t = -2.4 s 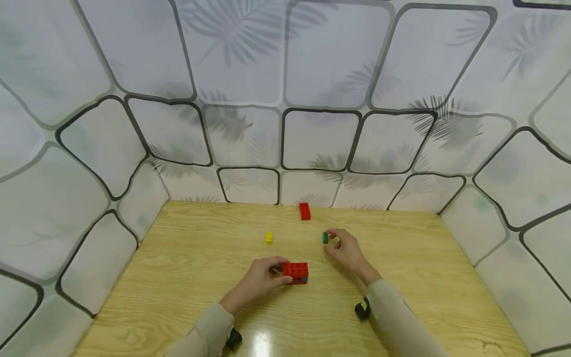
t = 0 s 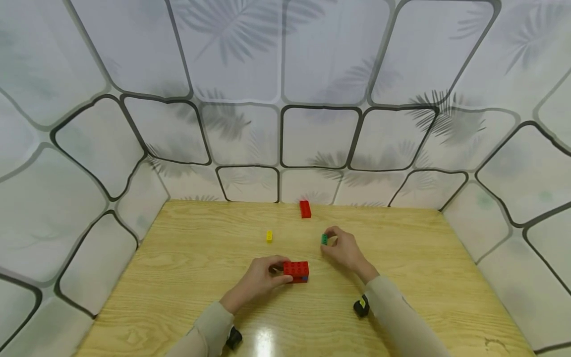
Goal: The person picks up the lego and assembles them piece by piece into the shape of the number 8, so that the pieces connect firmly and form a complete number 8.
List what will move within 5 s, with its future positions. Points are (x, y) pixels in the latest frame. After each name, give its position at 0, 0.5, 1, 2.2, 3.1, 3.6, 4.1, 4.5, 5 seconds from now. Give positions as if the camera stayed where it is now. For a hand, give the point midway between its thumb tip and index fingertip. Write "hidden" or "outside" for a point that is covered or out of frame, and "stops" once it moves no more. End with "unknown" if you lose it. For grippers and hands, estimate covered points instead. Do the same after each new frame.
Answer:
small green lego brick: (324, 239) (319, 243) (314, 249) (306, 263) stops
right hand: (323, 240) (317, 245) (311, 251) (304, 265) stops

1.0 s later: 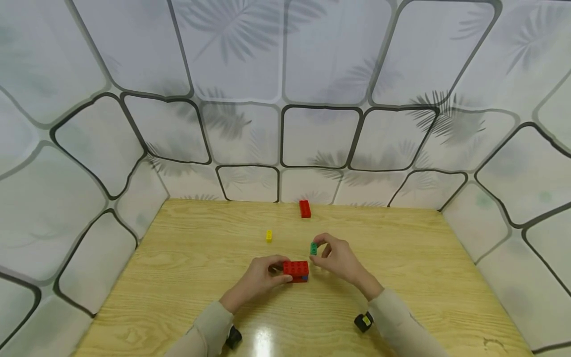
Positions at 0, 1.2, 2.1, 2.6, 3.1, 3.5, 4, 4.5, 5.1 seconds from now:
small green lego brick: (314, 249) (306, 262) stops
right hand: (311, 251) (303, 265) stops

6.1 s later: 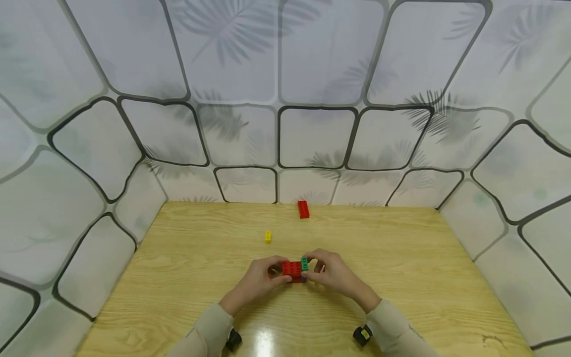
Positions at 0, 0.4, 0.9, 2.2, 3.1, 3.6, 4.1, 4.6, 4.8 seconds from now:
left hand: (291, 270) (291, 269) (288, 260) (268, 236) (270, 236) (270, 238) (271, 241) (276, 243) (279, 244)

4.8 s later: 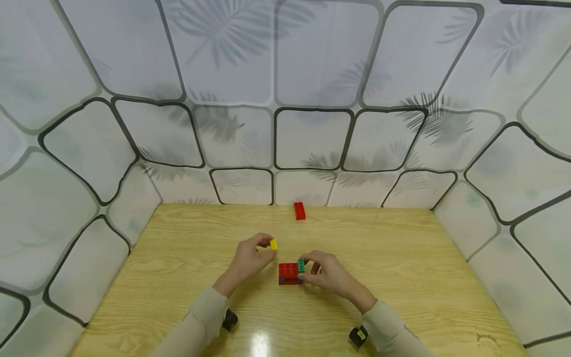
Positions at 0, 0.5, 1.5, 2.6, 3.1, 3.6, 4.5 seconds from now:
small yellow lego brick: (274, 244) (278, 252) (285, 260) (282, 264) stops
left hand: (275, 246) (279, 253) (287, 262) (285, 264) stops

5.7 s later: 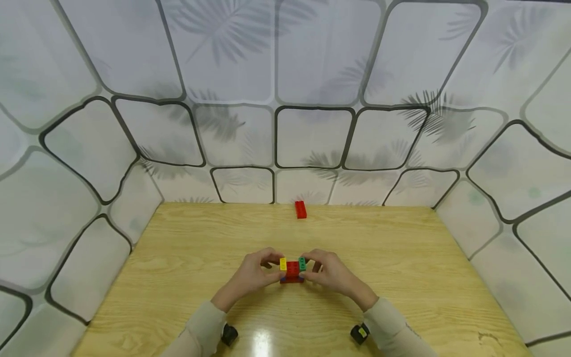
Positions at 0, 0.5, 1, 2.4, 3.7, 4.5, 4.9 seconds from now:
right hand: (300, 267) (300, 267) (300, 267) (306, 236) (303, 217) stops

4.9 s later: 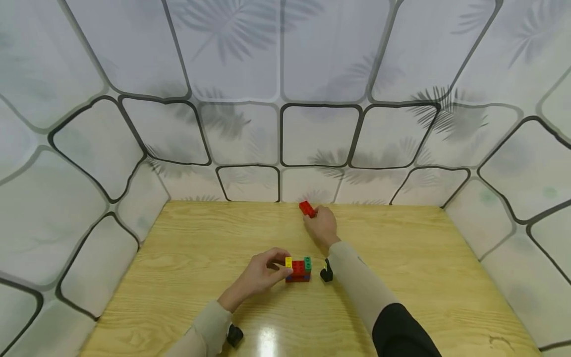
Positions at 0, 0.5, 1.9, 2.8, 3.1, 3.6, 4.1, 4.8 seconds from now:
long red lego brick: (307, 209) (305, 213) (305, 234) (304, 250) (302, 253) (299, 256) stops
right hand: (309, 216) (309, 218) (313, 239) (314, 254) (311, 257) (308, 259) stops

